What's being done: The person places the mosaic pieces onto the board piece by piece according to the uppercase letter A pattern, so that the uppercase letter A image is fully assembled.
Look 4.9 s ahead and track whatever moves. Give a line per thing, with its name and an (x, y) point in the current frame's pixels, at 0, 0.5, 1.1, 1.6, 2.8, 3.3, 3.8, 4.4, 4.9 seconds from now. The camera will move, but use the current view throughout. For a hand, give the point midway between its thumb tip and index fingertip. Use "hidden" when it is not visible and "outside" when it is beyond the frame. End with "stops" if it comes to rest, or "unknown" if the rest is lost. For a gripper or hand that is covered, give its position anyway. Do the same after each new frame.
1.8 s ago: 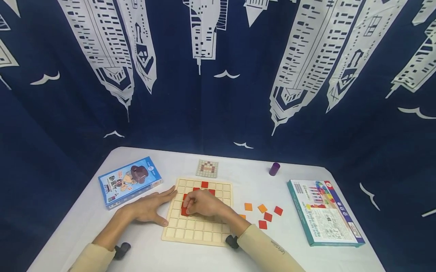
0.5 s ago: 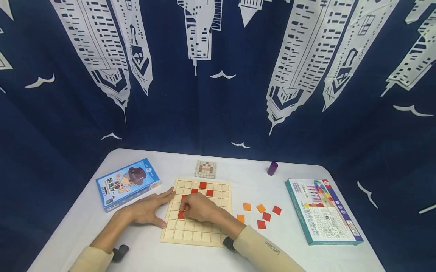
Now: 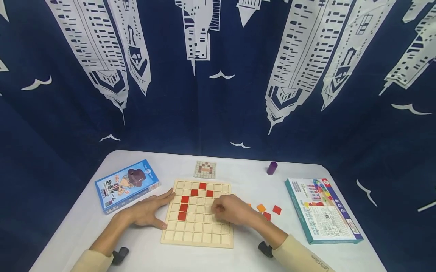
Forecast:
red square mosaic tile: (261, 223) (261, 222) (261, 221) (260, 221) (226, 212) (217, 201) stops
right hand: (219, 215) (262, 223) (263, 223) (261, 223) (229, 210) (220, 201) stops

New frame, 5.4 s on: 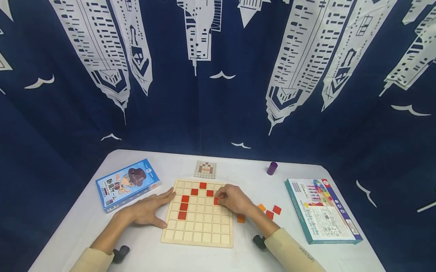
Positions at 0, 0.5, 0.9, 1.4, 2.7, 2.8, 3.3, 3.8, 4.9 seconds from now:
red square mosaic tile: (270, 215) (269, 214) (269, 213) (269, 213) (261, 213) (259, 212) (242, 209) (227, 208) (216, 209)
right hand: (221, 200) (248, 205) (271, 213) (272, 214) (265, 211) (262, 210) (246, 207) (231, 206) (221, 208)

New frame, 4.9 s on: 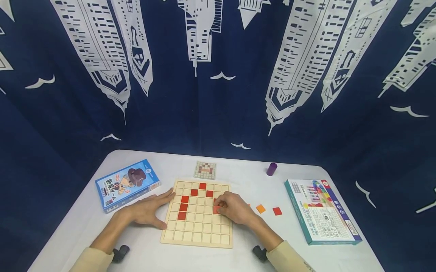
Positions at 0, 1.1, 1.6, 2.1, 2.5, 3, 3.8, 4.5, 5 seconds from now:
red square mosaic tile: (277, 211) hidden (277, 210) (276, 212) (273, 211) (270, 210) (245, 211) (223, 215) (216, 218)
right hand: (221, 208) (253, 209) (276, 210) (277, 212) (276, 212) (273, 211) (249, 208) (227, 212) (222, 216)

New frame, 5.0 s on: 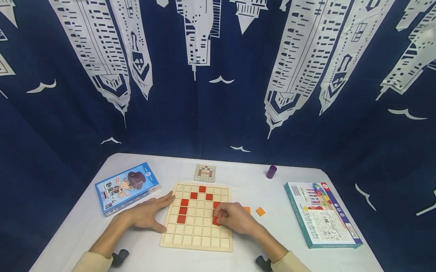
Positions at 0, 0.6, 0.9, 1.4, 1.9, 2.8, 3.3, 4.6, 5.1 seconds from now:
orange square mosaic tile: (247, 209) (247, 209) (247, 209) (246, 210) (246, 211) (247, 210) (247, 210) (236, 209) (215, 204)
right hand: (221, 219) (221, 221) (222, 220) (236, 214) (249, 211) (252, 212) (252, 212) (241, 209) (220, 204)

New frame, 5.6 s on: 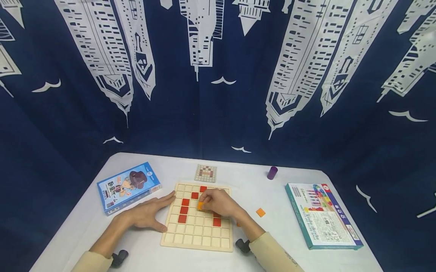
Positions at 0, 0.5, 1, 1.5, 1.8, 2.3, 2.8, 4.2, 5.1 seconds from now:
orange square mosaic tile: (200, 206) (194, 209) stops
orange square mosaic tile: (260, 212) (260, 212) (260, 212) (260, 212) (260, 212) (260, 212) hidden (262, 212) (251, 207)
right hand: (205, 206) (198, 209) (197, 210) (197, 211) (197, 212) (198, 212) (226, 205) (267, 213) (255, 206)

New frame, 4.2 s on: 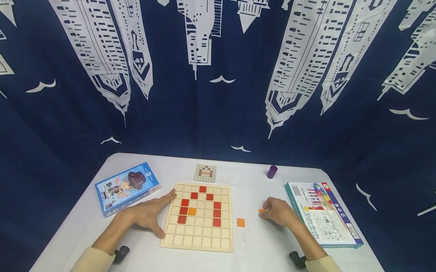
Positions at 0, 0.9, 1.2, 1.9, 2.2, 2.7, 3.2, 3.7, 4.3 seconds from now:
orange square mosaic tile: (262, 212) (251, 207) (235, 206) (204, 209) (199, 212) stops
right hand: (267, 212) (255, 206) (240, 204) (209, 208) (206, 211) (206, 210) (204, 210) (228, 209) (247, 222)

